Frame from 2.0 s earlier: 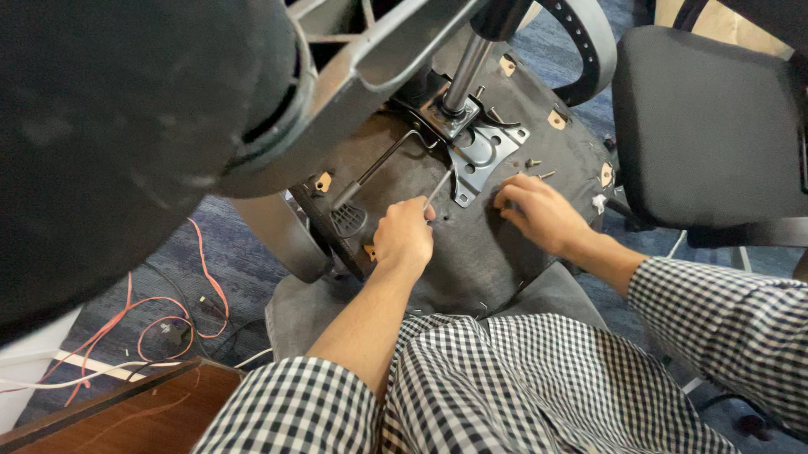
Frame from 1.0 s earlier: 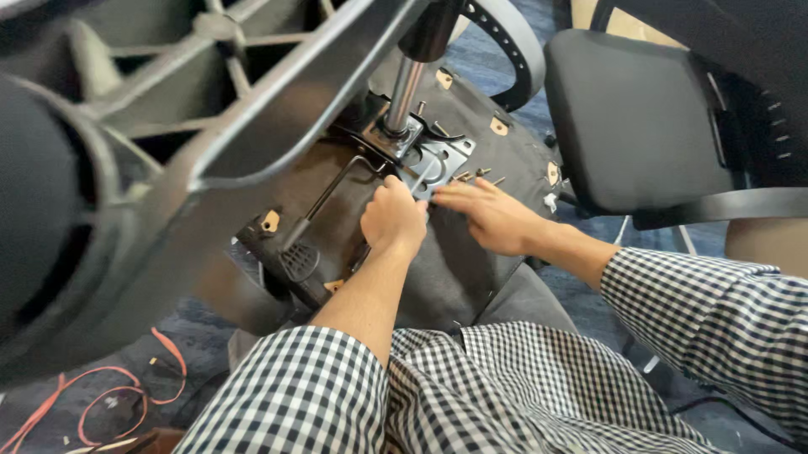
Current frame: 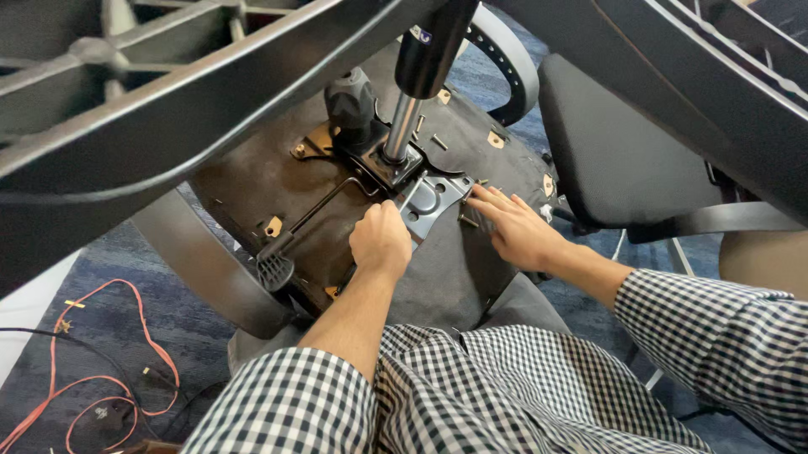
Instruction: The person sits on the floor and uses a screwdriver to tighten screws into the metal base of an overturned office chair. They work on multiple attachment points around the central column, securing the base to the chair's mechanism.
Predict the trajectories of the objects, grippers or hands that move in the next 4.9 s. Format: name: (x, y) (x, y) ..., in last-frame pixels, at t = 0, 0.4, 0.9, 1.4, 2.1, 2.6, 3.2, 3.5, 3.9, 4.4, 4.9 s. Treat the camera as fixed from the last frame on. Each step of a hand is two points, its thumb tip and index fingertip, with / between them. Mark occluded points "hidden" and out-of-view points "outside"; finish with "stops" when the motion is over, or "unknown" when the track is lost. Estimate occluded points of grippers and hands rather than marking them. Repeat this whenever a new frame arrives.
black-handled screwdriver: (399, 211) (399, 213) (401, 216) (411, 229) (430, 210) (429, 208) (416, 205) (424, 247) (458, 237) stops
small metal bolt: (468, 221) (473, 220) (446, 220) (444, 234) (442, 226) (438, 224) (438, 224) (431, 222) (423, 219) stops
wheeled chair base with column and mounting plate: (414, 91) (418, 93) (453, 86) stops
left hand: (391, 223)/(390, 221) (399, 228)/(395, 223) (398, 241)/(402, 225) (408, 244)/(414, 236) (429, 228)/(423, 223) (427, 226)/(421, 222) (421, 217)/(421, 216) (417, 210)/(426, 216) (423, 250)/(417, 243) (442, 258)/(453, 248) (464, 245)/(470, 242)
right hand: (500, 237)/(471, 199) (479, 235)/(472, 216) (452, 229)/(448, 217) (450, 236)/(450, 228) (449, 244)/(443, 224) (444, 236)/(441, 228) (444, 233)/(445, 224) (452, 250)/(443, 236) (472, 254)/(468, 236) (463, 249)/(459, 237) (458, 238)/(467, 246)

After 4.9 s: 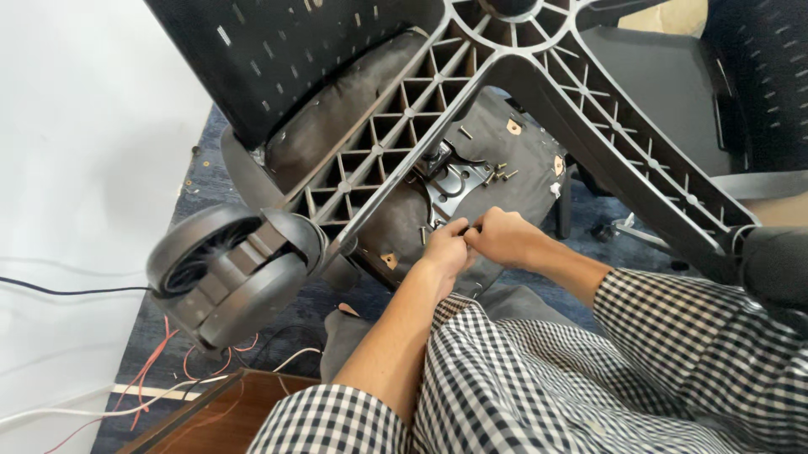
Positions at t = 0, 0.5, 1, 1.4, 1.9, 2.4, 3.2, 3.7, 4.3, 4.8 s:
black-handled screwdriver: (466, 230) (476, 213) (471, 228) (474, 221) (471, 226) (474, 209) (460, 220) (458, 228) stops
left hand: (476, 235)/(482, 230) (475, 249)/(478, 199) (461, 245)/(463, 211) (438, 267)/(446, 236) (459, 270)/(467, 227) (464, 256)/(463, 210) (461, 234)/(455, 202) (453, 249)/(460, 214) (457, 248)/(460, 218) (458, 246)/(451, 216)
right hand: (468, 233)/(478, 239) (475, 220)/(488, 211) (479, 243)/(471, 219) (502, 231)/(494, 210) (498, 238)/(487, 215) (467, 214)/(480, 198) (466, 234)/(459, 212) (456, 252)/(458, 214) (464, 254)/(457, 223) (463, 252)/(452, 222)

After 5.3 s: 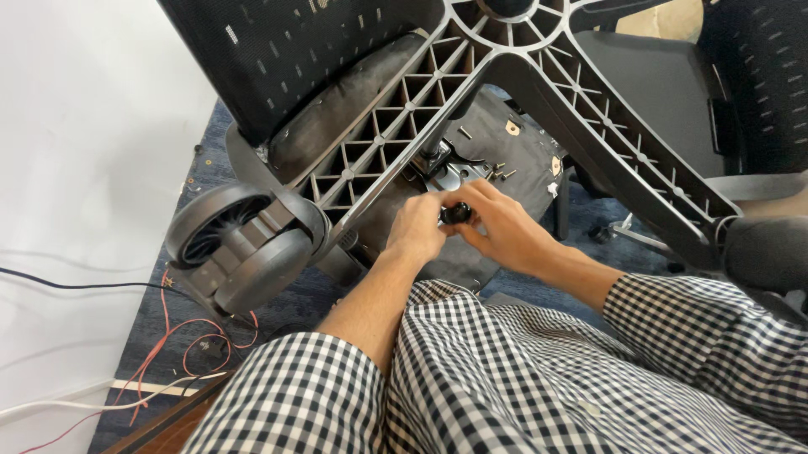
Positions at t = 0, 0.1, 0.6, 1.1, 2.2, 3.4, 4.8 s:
black-handled screwdriver: (453, 214) (453, 213) (452, 211) (455, 211) (455, 209) (458, 212) (450, 191)
left hand: (455, 232)/(454, 200) (455, 230)/(451, 195) (458, 231)/(453, 196) (461, 234)/(452, 187) (448, 227)/(459, 200) (454, 231)/(455, 199) (454, 215)/(449, 180)
right hand: (457, 229)/(450, 203) (458, 228)/(455, 201) (454, 228)/(459, 200) (458, 226)/(481, 204) (452, 224)/(464, 204) (455, 227)/(456, 198) (454, 204)/(458, 176)

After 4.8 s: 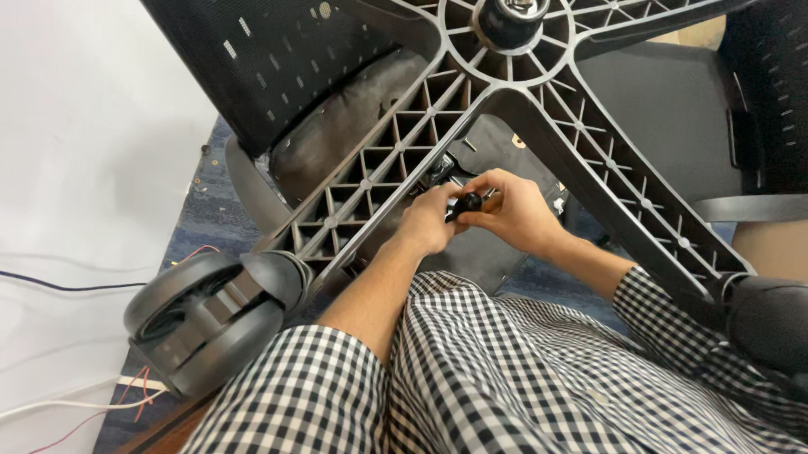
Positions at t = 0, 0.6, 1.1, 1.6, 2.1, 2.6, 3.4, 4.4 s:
left hand: (464, 229)/(461, 192) (467, 218)/(457, 189) (457, 230)/(455, 197) (468, 229)/(463, 199) (454, 211)/(448, 176) (460, 216)/(460, 186) (466, 214)/(459, 185) (462, 227)/(460, 193)
right hand: (465, 220)/(471, 191) (464, 213)/(457, 184) (465, 223)/(466, 199) (466, 230)/(456, 197) (452, 218)/(444, 191) (460, 218)/(455, 188) (464, 218)/(471, 191) (452, 225)/(464, 195)

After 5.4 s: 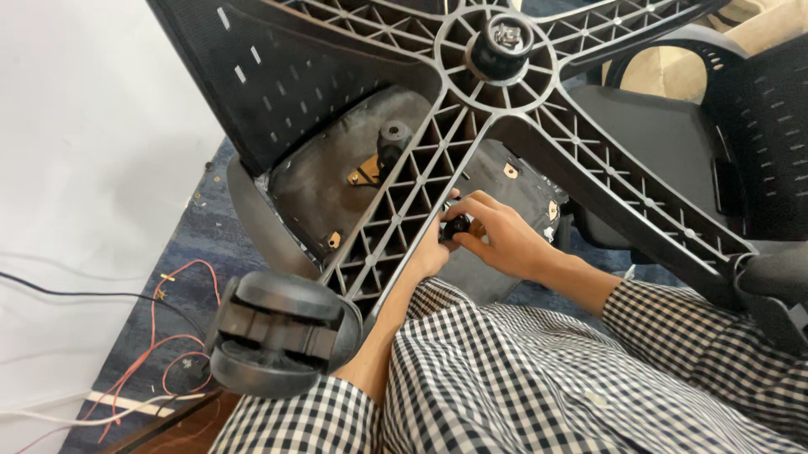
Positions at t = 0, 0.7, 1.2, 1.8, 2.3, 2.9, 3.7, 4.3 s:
left hand: (461, 245)/(457, 197) (453, 212)/(460, 202) (465, 242)/(459, 198) (474, 248)/(463, 215) (465, 235)/(465, 200) (461, 233)/(459, 206) (459, 233)/(464, 203) (468, 245)/(461, 205)
right hand: (453, 241)/(445, 215) (454, 242)/(452, 210) (462, 235)/(454, 213) (462, 238)/(469, 203) (461, 235)/(454, 211) (459, 231)/(465, 198) stops

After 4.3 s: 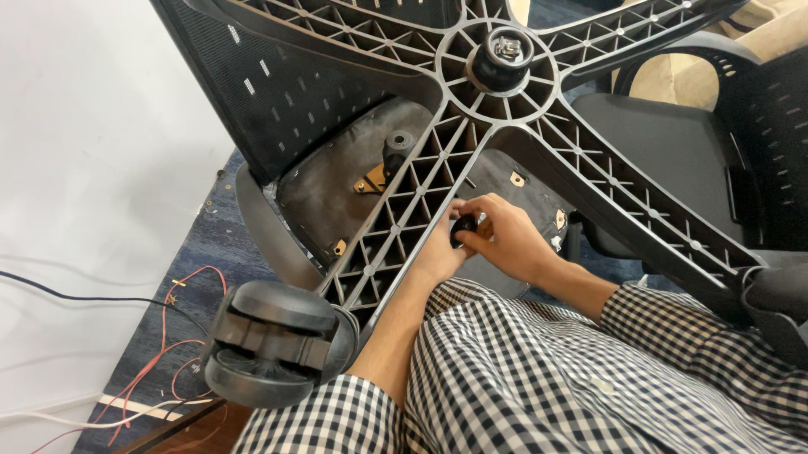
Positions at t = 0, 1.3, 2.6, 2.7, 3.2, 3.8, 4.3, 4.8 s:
left hand: (471, 251)/(463, 212) (466, 239)/(468, 218) (462, 234)/(458, 209) (463, 239)/(459, 211) (464, 245)/(461, 213) (459, 219)/(464, 206) (463, 235)/(463, 206) (461, 239)/(454, 208)

